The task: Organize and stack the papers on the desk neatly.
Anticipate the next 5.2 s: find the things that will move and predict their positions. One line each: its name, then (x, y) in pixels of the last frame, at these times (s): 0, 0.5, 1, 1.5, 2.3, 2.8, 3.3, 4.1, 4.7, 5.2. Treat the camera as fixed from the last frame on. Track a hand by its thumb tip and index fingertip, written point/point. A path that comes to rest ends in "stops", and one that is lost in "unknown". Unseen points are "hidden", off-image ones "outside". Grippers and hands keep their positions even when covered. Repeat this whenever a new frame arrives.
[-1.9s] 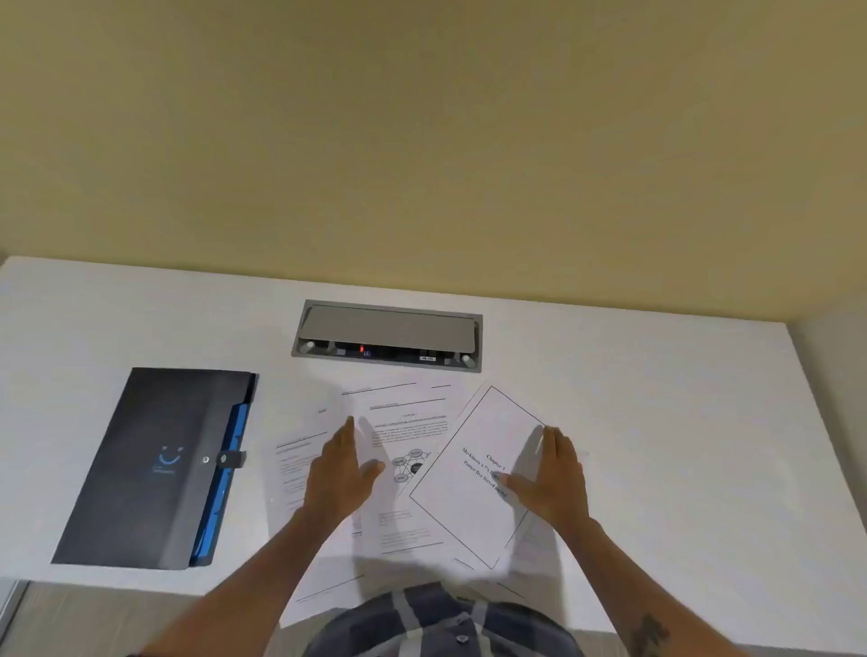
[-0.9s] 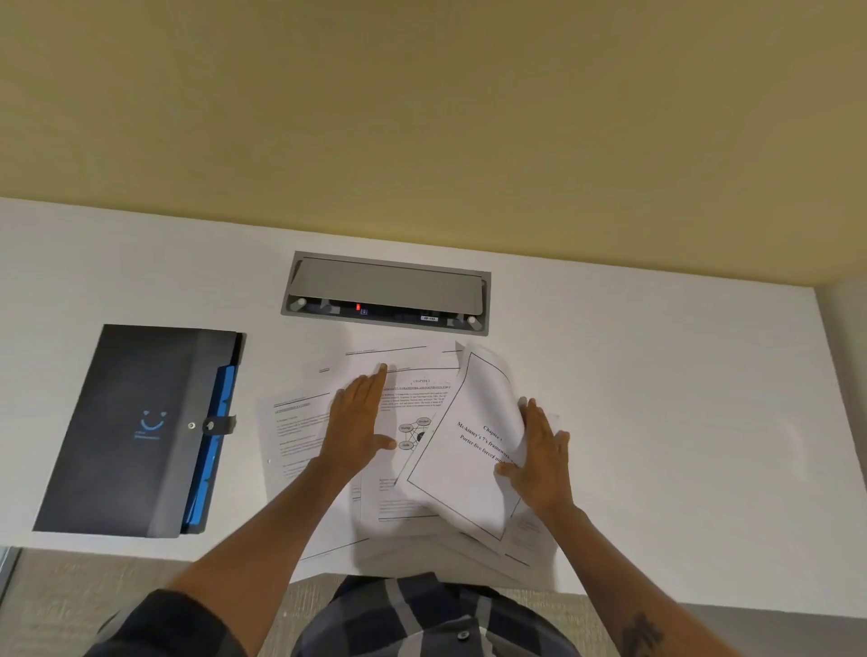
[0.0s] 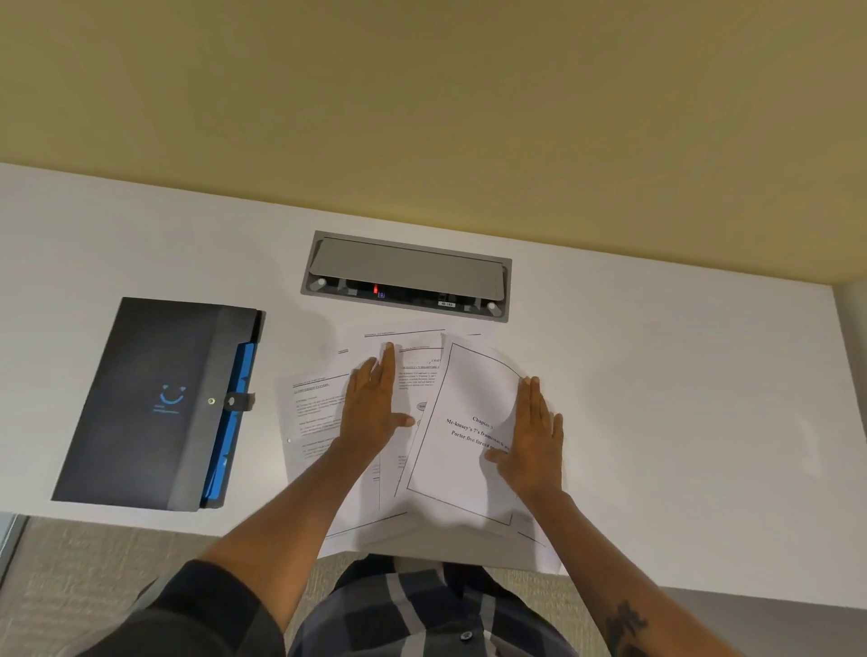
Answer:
stack of papers with bordered title page: (467, 431) (463, 429) (460, 425) (465, 425) (447, 428) (387, 455) (388, 476) (406, 472) (402, 489) (344, 531)
sheet with headings and text: (532, 538) (532, 538) (532, 538) (532, 538) (532, 538) (522, 454) (532, 469) (540, 462) hidden hidden
sheet with circular diagram: hidden hidden hidden hidden hidden hidden hidden hidden (410, 365) (409, 411)
left hand: (420, 419)/(387, 346) (397, 384)/(388, 334) (397, 384)/(373, 337) (388, 392)/(353, 368) (417, 401)/(412, 397) (346, 437)/(331, 431) (351, 470)/(345, 459) (367, 455)/(364, 430) (354, 497)/(349, 476) (301, 555)/(286, 541)
right hand: (485, 457)/(529, 385) (478, 448)/(522, 375) (468, 443)/(513, 368) (466, 440)/(550, 379) (477, 408)/(514, 377) (526, 445)/(586, 388) (544, 461)/(617, 422) (561, 416)/(555, 397) (439, 380)/(421, 400) (418, 389)/(445, 317)

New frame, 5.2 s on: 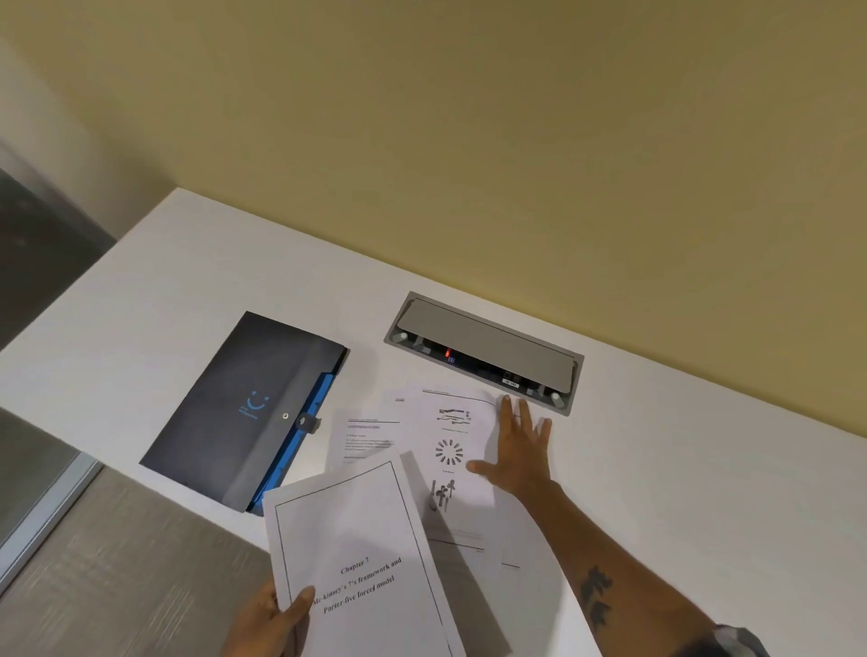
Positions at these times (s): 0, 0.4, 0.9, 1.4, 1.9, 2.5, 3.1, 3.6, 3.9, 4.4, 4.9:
stack of papers with bordered title page: (362, 580) (364, 568) (355, 552) (388, 553) (375, 568) (346, 564) (360, 539) (376, 558) (343, 567) (298, 580) (324, 553)
sheet with circular diagram: (452, 477) (451, 479) (462, 465) (477, 520) hidden hidden hidden hidden hidden hidden hidden
sheet with printed table: hidden hidden hidden (487, 587) (487, 587) (504, 555) (592, 602) hidden hidden hidden hidden
sheet with two small illustrations: hidden hidden hidden hidden (441, 497) (441, 497) (441, 497) (441, 497) (441, 497) (428, 486) (478, 461)
left hand: (319, 588)/(309, 570) (316, 583)/(306, 561) (306, 568)/(303, 541) (334, 556)/(336, 529) (326, 585)/(320, 553) (302, 595)/(289, 573) (318, 562)/(317, 536) (319, 570)/(324, 539) (293, 596)/(287, 555) (253, 626)/(250, 595) (276, 595)/(267, 561)
right hand: (466, 458)/(508, 396) (474, 467)/(504, 411) (510, 456)/(512, 462) (481, 498)/(475, 504) (486, 472)/(506, 440) (494, 484)/(532, 427) (599, 478)/(593, 479) (442, 519)/(419, 510) (424, 474)/(415, 484) (444, 474)/(474, 397) (521, 450)/(527, 441)

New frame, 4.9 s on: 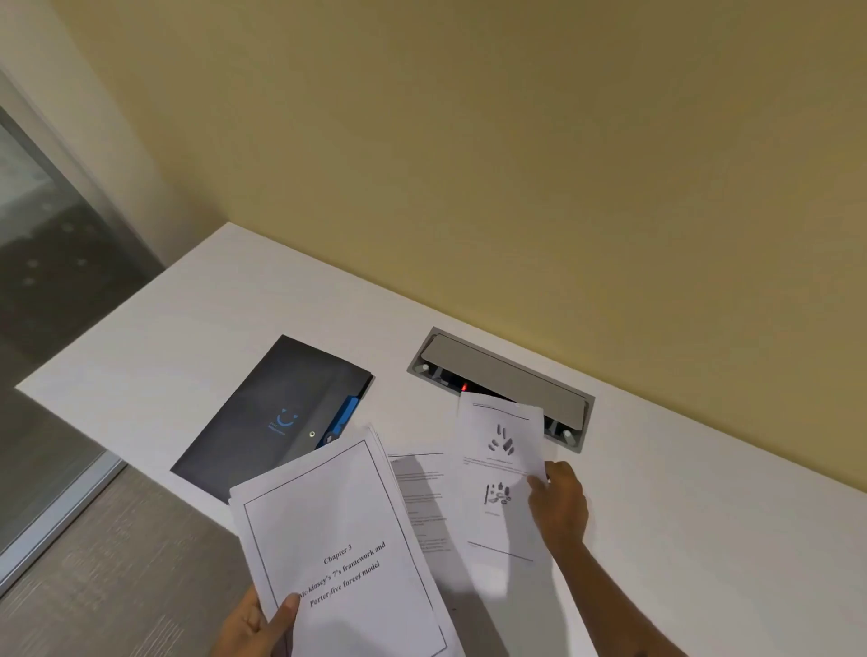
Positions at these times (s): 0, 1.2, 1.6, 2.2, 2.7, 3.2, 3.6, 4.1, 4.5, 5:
stack of papers with bordered title page: (345, 566) (356, 578) (311, 610) (331, 576) (398, 543) (456, 537) (492, 518) (520, 517) (510, 522) (500, 545)
sheet with text paragraphs: (427, 512) (427, 512) (405, 522) (428, 520) (501, 525) hidden hidden hidden hidden hidden
left hand: (299, 603)/(290, 571) (300, 617)/(299, 574) outside/(265, 637) (280, 619)/(274, 584) (341, 554)/(340, 526) (399, 547)/(396, 515) (438, 520)/(435, 483) (461, 508)/(458, 473) (453, 512)/(454, 478) (361, 480)/(362, 472)
right hand: (536, 480)/(541, 472) (416, 492)/(406, 504) (420, 519)/(442, 434) (455, 526)/(454, 497) (503, 514)/(489, 497) (519, 501)/(497, 498) (526, 526)/(539, 497) (551, 544)/(565, 524) (540, 549)/(549, 531) (532, 565)/(542, 552)

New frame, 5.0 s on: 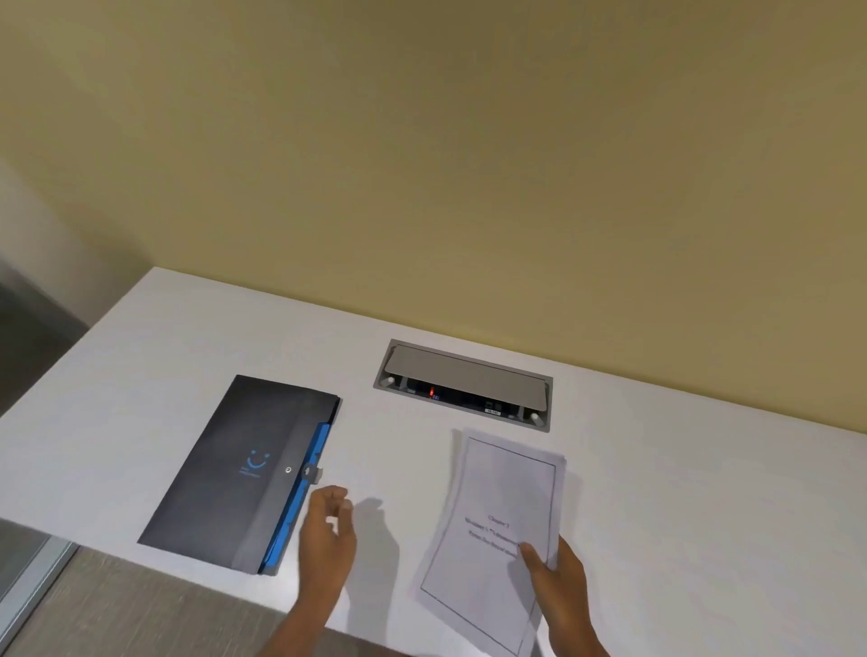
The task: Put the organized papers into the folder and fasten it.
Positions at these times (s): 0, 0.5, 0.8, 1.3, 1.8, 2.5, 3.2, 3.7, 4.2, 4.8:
black folder with blue smiley: (247, 470) (242, 465) (235, 459) (295, 472) (366, 476) (413, 484) (411, 493) (406, 492) stops
stack of papers with bordered title page: (493, 534) (511, 566) (510, 556) (476, 477) (443, 483) (427, 470) hidden hidden hidden hidden
left hand: (348, 504)/(348, 495) (289, 517)/(266, 476) (268, 506)/(273, 456) (301, 494)/(296, 445) (381, 495)/(377, 458) (402, 497)/(396, 460) (456, 533)/(453, 494) (424, 531)/(410, 486) (424, 535)/(409, 488) (403, 504)/(395, 474)
right hand: (525, 545)/(531, 530) (537, 590)/(551, 576) (534, 582)/(552, 568) (508, 494)/(519, 474) (472, 479)/(472, 472) (424, 482)/(429, 471) (497, 523)/(492, 516) (456, 504)/(457, 497) (455, 495)/(460, 491) (454, 498)/(461, 487)

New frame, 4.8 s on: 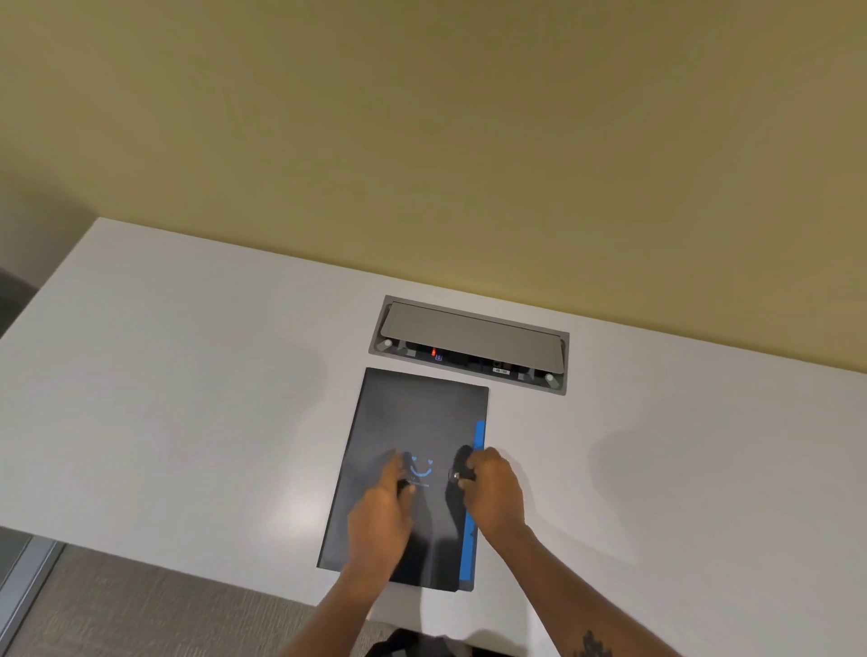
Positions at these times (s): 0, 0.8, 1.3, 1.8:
black folder with blue smiley: (408, 474) (366, 465) (281, 384) (302, 333)
left hand: (409, 485)/(398, 453) (304, 477)/(300, 472) (212, 386)/(219, 397) (246, 329)/(244, 342)
right hand: (464, 474)/(471, 461) (426, 497)/(428, 484) (327, 411)/(331, 404) (332, 364)/(353, 346)

